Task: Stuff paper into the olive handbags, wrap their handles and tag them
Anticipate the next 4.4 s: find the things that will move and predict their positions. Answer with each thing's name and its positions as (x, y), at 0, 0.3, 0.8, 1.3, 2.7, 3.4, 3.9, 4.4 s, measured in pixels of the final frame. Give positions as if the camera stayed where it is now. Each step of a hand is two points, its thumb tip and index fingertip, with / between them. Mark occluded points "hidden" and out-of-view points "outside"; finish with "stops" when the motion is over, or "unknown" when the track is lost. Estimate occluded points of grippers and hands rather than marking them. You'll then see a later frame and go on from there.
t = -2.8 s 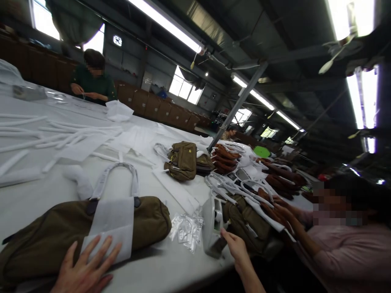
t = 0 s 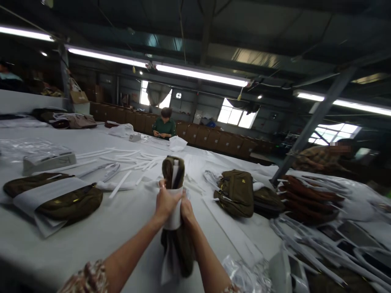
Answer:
olive handbag with white paper band: (175, 213) (174, 213) (163, 238) (168, 238) (168, 238) (170, 231) (170, 228) (166, 228)
left hand: (180, 192)/(169, 181) (188, 221)/(201, 209) (182, 249)/(189, 226) (167, 254)/(167, 235) (156, 204)/(156, 210) (162, 197)/(161, 201) (162, 199)/(162, 200) (152, 210)/(156, 206)
right hand: (179, 191)/(172, 194) (180, 231)/(180, 229) (260, 251)/(258, 251) (272, 219)/(267, 218) (185, 234)/(185, 241) (165, 214)/(163, 220) (161, 211)/(157, 213) (159, 209)/(155, 213)

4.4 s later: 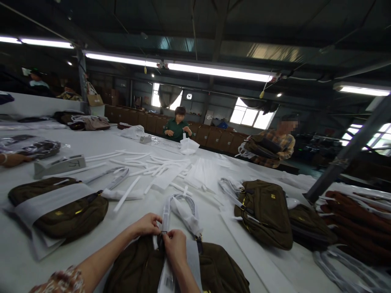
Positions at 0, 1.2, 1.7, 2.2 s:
olive handbag with white paper band: (177, 273) (173, 261) stops
white barcode tag: (167, 278) (163, 259) (155, 251) (162, 225)
left hand: (159, 234)/(164, 228) (165, 227)/(163, 226) (160, 215)/(158, 225) (159, 215)/(163, 214)
right hand: (167, 234)/(163, 239) (164, 225)/(165, 232) (170, 247)/(161, 236) (166, 220)/(163, 226)

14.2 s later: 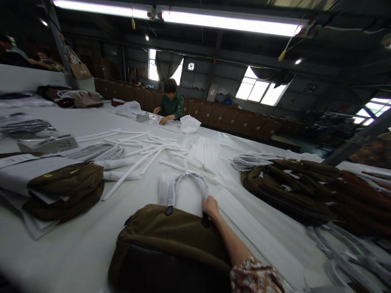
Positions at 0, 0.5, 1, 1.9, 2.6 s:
olive handbag with dark base: (171, 248) (178, 256) (176, 255) (177, 247) (175, 256)
right hand: (199, 196)/(203, 196) outside/(199, 245) (204, 266)/(203, 242) (209, 264)/(208, 249) outside/(211, 253)

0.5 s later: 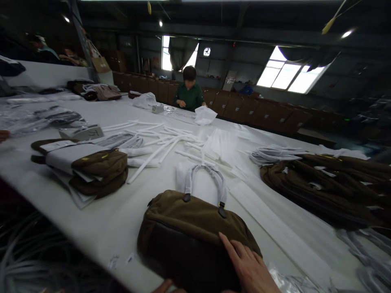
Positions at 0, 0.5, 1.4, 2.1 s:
olive handbag with dark base: (195, 240) (193, 239) (194, 232) (193, 239)
right hand: (227, 281)/(219, 232) (223, 251)/(222, 230) (228, 250)/(227, 237) (231, 285)/(231, 241)

